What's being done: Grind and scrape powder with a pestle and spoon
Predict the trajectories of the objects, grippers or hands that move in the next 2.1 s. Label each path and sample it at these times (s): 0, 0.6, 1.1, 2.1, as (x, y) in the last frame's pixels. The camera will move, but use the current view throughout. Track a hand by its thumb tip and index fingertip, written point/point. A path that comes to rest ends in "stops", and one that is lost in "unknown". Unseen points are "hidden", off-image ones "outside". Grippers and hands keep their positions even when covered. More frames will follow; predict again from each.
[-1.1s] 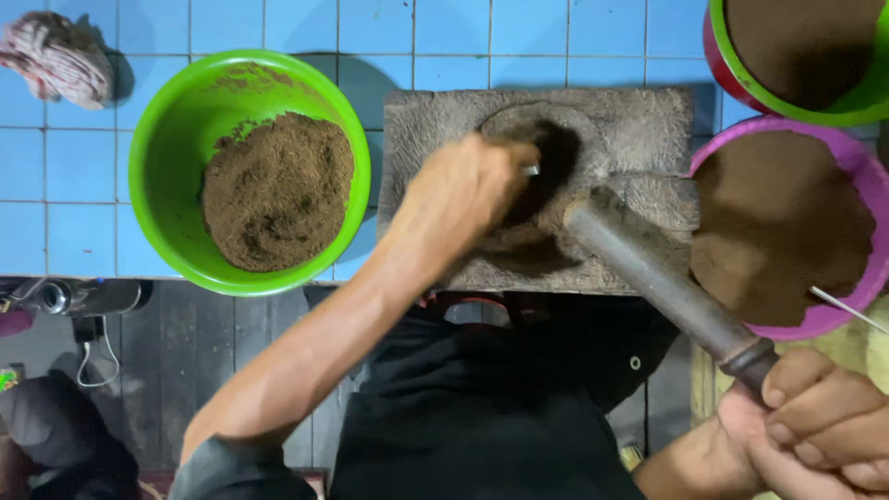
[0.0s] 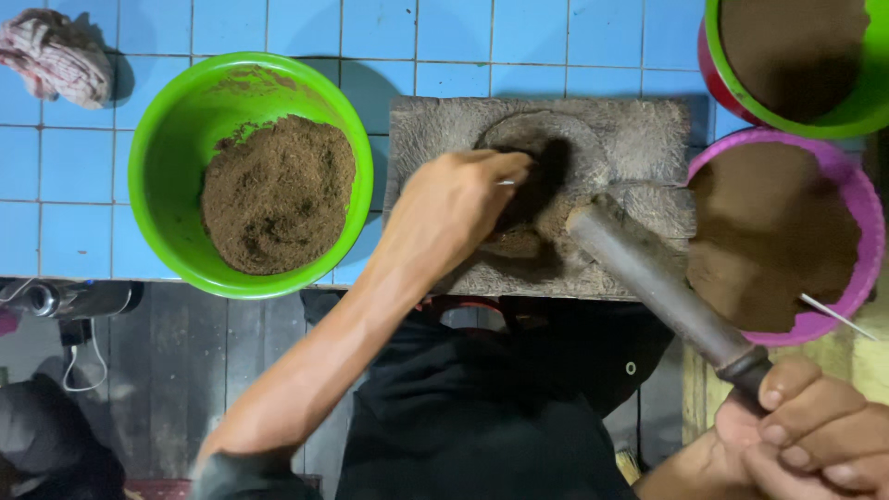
long wooden pestle: (683, 306) (589, 239) (594, 231) (589, 238)
small metal spoon: (507, 183) (456, 188) (452, 176) (448, 180)
left hand: (502, 183)/(523, 171) (458, 177)/(474, 157) (454, 174)/(467, 148) (456, 166)/(470, 143)
right hand: (835, 457)/(828, 478) (644, 213)/(641, 255) (643, 194)/(636, 206) (670, 213)/(657, 239)

